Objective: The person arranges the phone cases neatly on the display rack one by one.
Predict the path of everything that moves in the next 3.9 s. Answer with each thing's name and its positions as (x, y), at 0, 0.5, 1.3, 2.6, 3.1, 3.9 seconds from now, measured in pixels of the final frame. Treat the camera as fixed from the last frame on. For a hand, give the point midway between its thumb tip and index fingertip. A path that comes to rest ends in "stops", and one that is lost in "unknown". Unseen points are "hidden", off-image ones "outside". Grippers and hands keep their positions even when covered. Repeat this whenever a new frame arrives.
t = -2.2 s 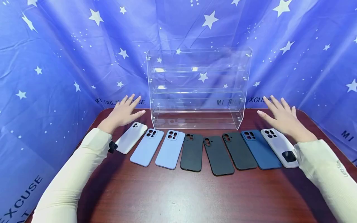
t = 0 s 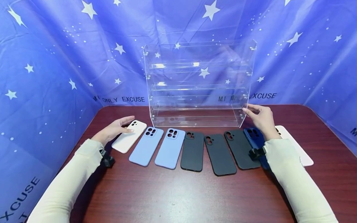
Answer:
white phone case: (129, 137) (129, 137) (129, 136) (130, 125) (148, 106) (186, 63)
left hand: (135, 124) (136, 127) (136, 125) (133, 108) (147, 86) (181, 41)

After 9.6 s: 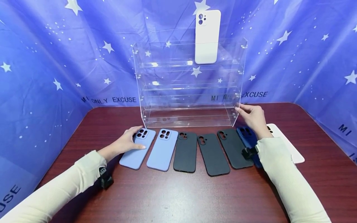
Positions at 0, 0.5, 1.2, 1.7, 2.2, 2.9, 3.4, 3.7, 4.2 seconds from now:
light blue phone case: (137, 149) (136, 150) (136, 148) (139, 143) (147, 118) (153, 69) (161, 34) (160, 17) (160, 8)
left hand: (146, 137) (144, 135) (138, 130) (139, 121) (141, 94) (144, 46) (150, 9) outside outside

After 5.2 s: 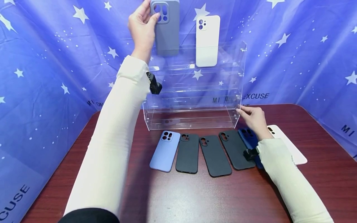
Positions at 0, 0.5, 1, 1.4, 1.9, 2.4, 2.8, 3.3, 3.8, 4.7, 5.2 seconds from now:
light blue phone case: (166, 28) (170, 35) (174, 42) stops
left hand: (158, 3) (161, 13) (163, 22) (162, 30) (157, 34) (160, 81) (167, 118) (165, 132) (170, 136) (171, 140) (172, 139)

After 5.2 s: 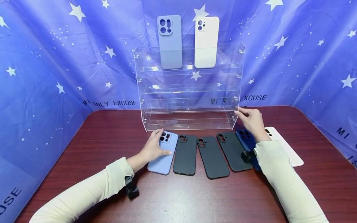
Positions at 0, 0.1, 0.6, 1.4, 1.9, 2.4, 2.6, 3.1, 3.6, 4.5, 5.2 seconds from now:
light blue phone case: (163, 153) (163, 153) (161, 153) (161, 133) (161, 95) (164, 59) (164, 45) (164, 44) (168, 54) (170, 68) (170, 68)
left hand: (169, 140) (169, 140) (162, 134) (158, 111) (153, 73) (155, 34) (154, 19) (154, 21) (158, 32) (161, 50) (159, 51)

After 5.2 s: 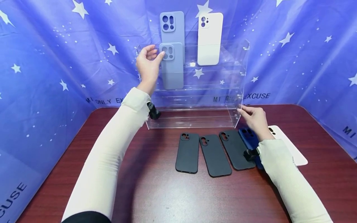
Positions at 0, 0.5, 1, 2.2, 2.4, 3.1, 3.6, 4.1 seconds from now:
black phone case: (187, 153) (187, 153) (187, 153) (187, 153) (187, 153) (187, 153) (183, 152) (185, 143)
left hand: (161, 48) (172, 79) (184, 122) (192, 141) (193, 142) (195, 139) (186, 132) (186, 120)

